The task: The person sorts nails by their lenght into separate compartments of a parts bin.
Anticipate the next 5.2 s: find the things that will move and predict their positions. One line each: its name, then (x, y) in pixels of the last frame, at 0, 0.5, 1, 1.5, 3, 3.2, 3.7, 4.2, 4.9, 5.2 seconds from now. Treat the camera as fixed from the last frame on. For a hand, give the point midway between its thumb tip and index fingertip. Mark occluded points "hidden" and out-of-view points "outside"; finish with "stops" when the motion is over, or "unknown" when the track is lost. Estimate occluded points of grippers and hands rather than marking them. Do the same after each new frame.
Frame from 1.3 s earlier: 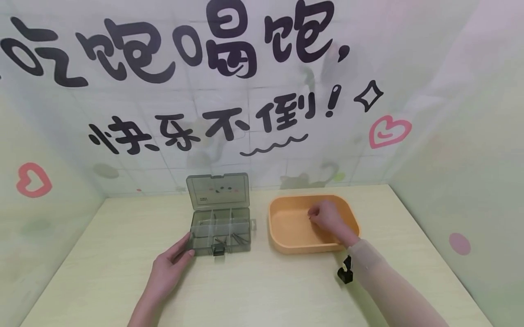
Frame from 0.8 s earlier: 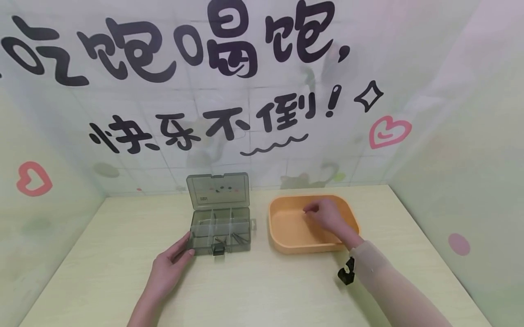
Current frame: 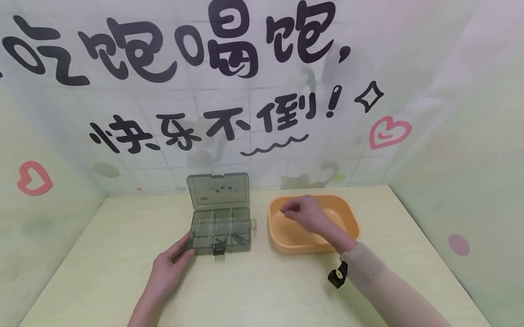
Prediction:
small metal nail: (282, 213) (256, 217) (231, 224) (218, 224) hidden hidden hidden hidden hidden hidden
translucent gray parts box with hinged lid: (220, 218) (220, 218) (220, 218) (220, 218) (220, 218) (220, 218) (219, 217) (218, 218) (219, 230) (218, 230)
right hand: (275, 213) (249, 216) (225, 225) (213, 226) (247, 189) (244, 186) (236, 184) (234, 188) (231, 212) (226, 227)

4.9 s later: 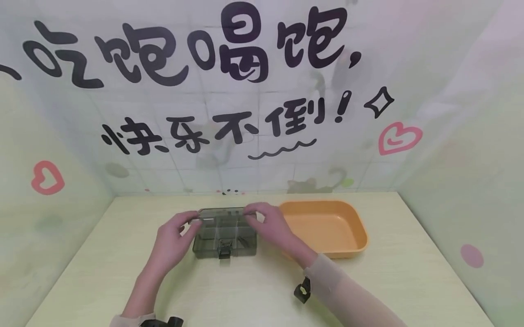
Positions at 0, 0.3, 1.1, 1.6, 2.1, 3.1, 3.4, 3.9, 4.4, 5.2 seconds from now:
left hand: (193, 217) (195, 233) (197, 249) stops
right hand: (238, 215) (233, 230) (232, 245) (230, 249) (220, 251) (218, 246) stops

